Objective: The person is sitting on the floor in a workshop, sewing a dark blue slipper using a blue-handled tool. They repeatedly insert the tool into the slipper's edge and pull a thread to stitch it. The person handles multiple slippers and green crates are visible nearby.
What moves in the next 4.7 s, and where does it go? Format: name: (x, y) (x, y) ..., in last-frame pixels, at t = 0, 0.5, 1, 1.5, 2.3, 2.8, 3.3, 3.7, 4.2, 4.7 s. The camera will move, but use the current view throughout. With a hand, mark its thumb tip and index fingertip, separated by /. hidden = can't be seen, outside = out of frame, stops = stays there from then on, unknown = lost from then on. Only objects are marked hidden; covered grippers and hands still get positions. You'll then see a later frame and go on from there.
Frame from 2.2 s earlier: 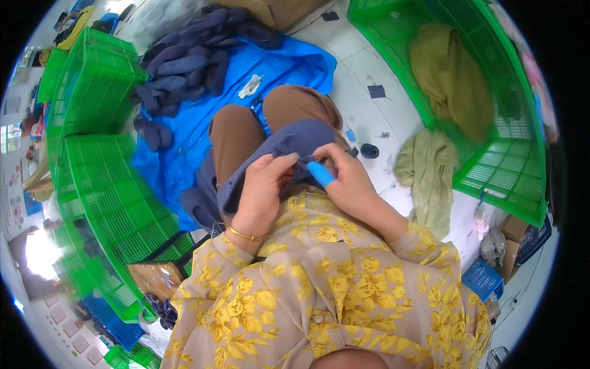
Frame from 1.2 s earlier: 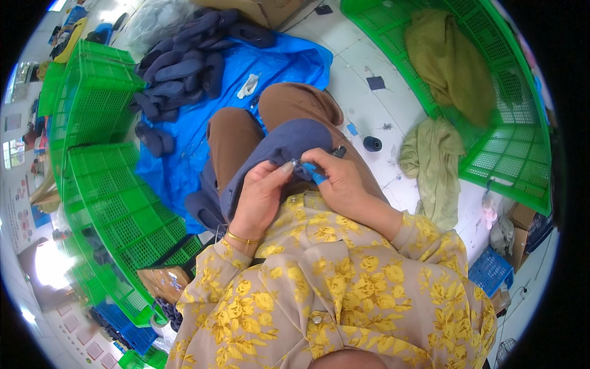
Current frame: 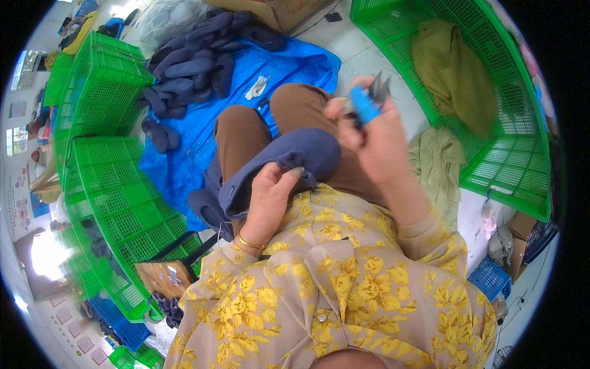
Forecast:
dark blue slipper with bow: (275, 157) (280, 164) (286, 161) (286, 162) (282, 165) (279, 163) (278, 162) (276, 163) (272, 167) (265, 169)
black thread snips: (371, 100) (500, 96) (345, 187) (335, 197) (331, 183) (341, 170) (339, 164) (319, 168) (310, 181) (301, 148)
left hand: (299, 170)/(302, 164) (305, 182)/(308, 177) (304, 181)/(309, 173) (306, 182)/(303, 179) (310, 186)/(307, 184) (309, 179)/(309, 180) (310, 177)/(311, 179) (307, 178)/(310, 178) (310, 180)/(316, 178) (313, 177)/(313, 180)
right hand: (355, 94)/(354, 89) (481, 91)/(474, 79) (343, 194)/(323, 175) (336, 195)/(325, 179) (339, 186)/(330, 179) (348, 171)/(326, 165) (336, 172)/(331, 160) (318, 174)/(312, 148) (324, 181)/(309, 175) (281, 162)/(271, 153)

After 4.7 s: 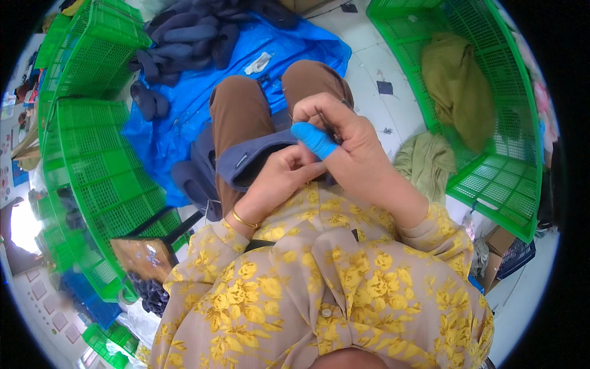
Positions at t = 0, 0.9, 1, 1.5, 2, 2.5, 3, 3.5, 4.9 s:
dark blue slipper with bow: (272, 146) (234, 124) (234, 129) (230, 132) (243, 128) stops
black thread snips: (329, 127) (352, 93) (309, 128) (279, 154) (292, 160) (289, 162) hidden hidden (285, 171)
sewing needle with dark thread: hidden hidden hidden (247, 163) (261, 173) (260, 176) hidden hidden hidden
left hand: (324, 161)/(321, 164) (251, 176)/(242, 157) (247, 182)/(235, 163) (246, 183)/(236, 174) (252, 183)/(245, 176) (251, 186)/(248, 177) (252, 185)/(249, 176) (253, 183)/(249, 176) (256, 182)/(248, 177)
right hand: (303, 138)/(296, 127) (320, 102)/(314, 99) (284, 138)/(276, 135) (272, 165)/(254, 158) (290, 170)/(270, 167) (283, 171)/(263, 171) (277, 174)/(261, 171) (268, 174)/(261, 163) (291, 177)/(267, 166)

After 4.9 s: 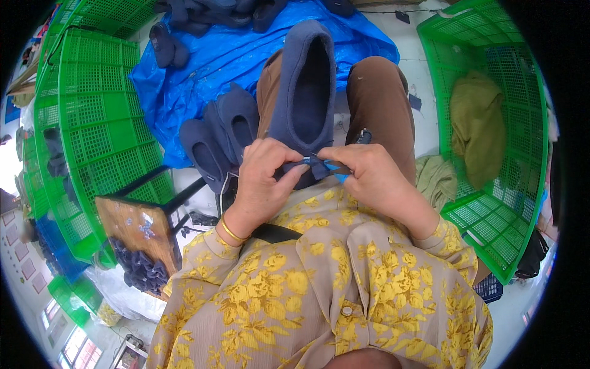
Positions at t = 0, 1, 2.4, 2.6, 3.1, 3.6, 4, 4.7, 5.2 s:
black thread snips: (341, 165) (339, 160) (373, 105) (371, 134) (338, 173) (335, 174) (318, 173) (321, 168) (329, 167)
right hand: (344, 173)/(323, 155) (342, 160)/(319, 149) (343, 107)/(341, 102) (341, 141)/(338, 132) (336, 177)/(319, 159) (334, 178)/(319, 160) (324, 174)/(316, 163) stops

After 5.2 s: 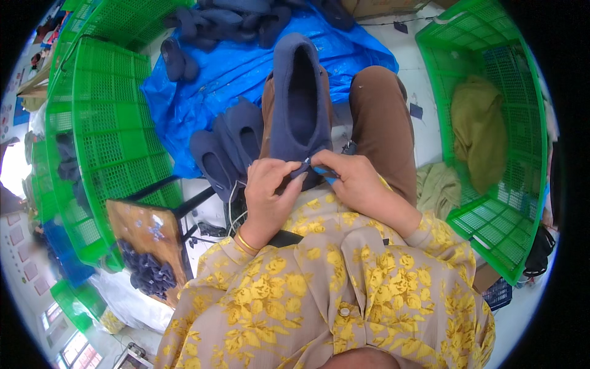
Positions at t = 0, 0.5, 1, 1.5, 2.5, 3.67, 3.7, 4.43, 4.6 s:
dark blue slipper with bow: (300, 109) (299, 109) (299, 107) (295, 99) (357, 148) (333, 138) (333, 138) (338, 135) (349, 142)
black thread snips: (330, 171) (319, 171) (313, 162) (335, 125) (400, 156) (402, 150) (401, 153) hidden hidden
left hand: (300, 177)/(298, 167) (298, 181)/(300, 167) (297, 181)/(299, 169) (302, 175)/(302, 166) (348, 167)/(348, 158) (310, 119)/(311, 110) (305, 116)/(308, 106) (336, 97)/(331, 99) (349, 111)/(345, 111)
right hand: (329, 175)/(318, 164) (323, 174)/(313, 152) (311, 169)/(304, 159) (318, 131)/(316, 122) (381, 153)/(380, 153) (391, 145)/(394, 138) (393, 151)/(394, 145) (419, 180)/(420, 177) (438, 197)/(437, 196)

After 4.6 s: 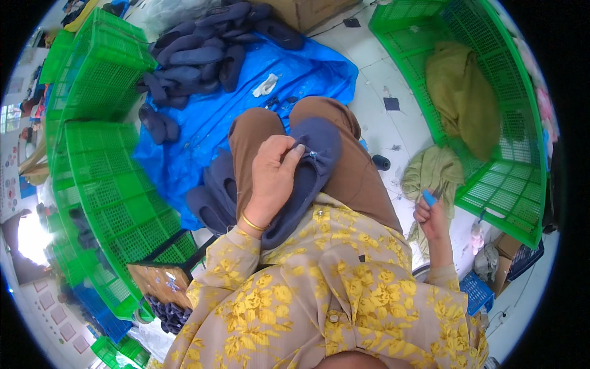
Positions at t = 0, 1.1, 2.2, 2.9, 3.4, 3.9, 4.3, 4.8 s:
black thread snips: hidden (330, 166) (378, 160) (341, 159) (346, 151) (351, 143) stops
sewing needle with dark thread: hidden hidden (360, 147) (314, 154) stops
left hand: (297, 148)/(294, 149) (303, 122)/(296, 136) (305, 145)/(300, 138) (302, 146)/(302, 144) (302, 147)/(303, 145) (299, 146)/(301, 142) stops
right hand: (427, 190)/(426, 190) (326, 165)/(332, 161) (365, 164)/(360, 156) (330, 162)/(327, 160) (327, 160)/(321, 154) (322, 161)/(319, 154) (325, 165)/(320, 160) (331, 163)/(317, 153)

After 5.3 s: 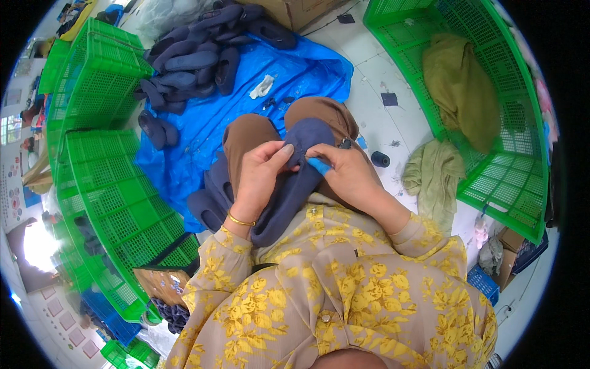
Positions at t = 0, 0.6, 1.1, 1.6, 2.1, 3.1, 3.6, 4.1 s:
dark blue slipper with bow: (291, 184) (292, 186) (291, 188) (295, 191) (300, 185) (306, 182) (292, 187) (295, 183)
black thread snips: (344, 146) (341, 149) (335, 147) (336, 140) (380, 116) (363, 300) (346, 134) (382, 119)
left hand: (289, 147)/(296, 147) (292, 147)/(298, 148) (295, 150)/(301, 151) (299, 156)/(302, 151) (301, 146)/(301, 146) (311, 161)/(303, 164) (299, 162)/(302, 161) (285, 157)/(287, 158)
right hand: (326, 167)/(309, 154) (321, 169)/(310, 154) (312, 163)/(308, 140) (313, 158)/(300, 147) (352, 112)/(345, 102) (398, 338)/(355, 348) (326, 166)/(308, 157) (369, 116)/(361, 112)

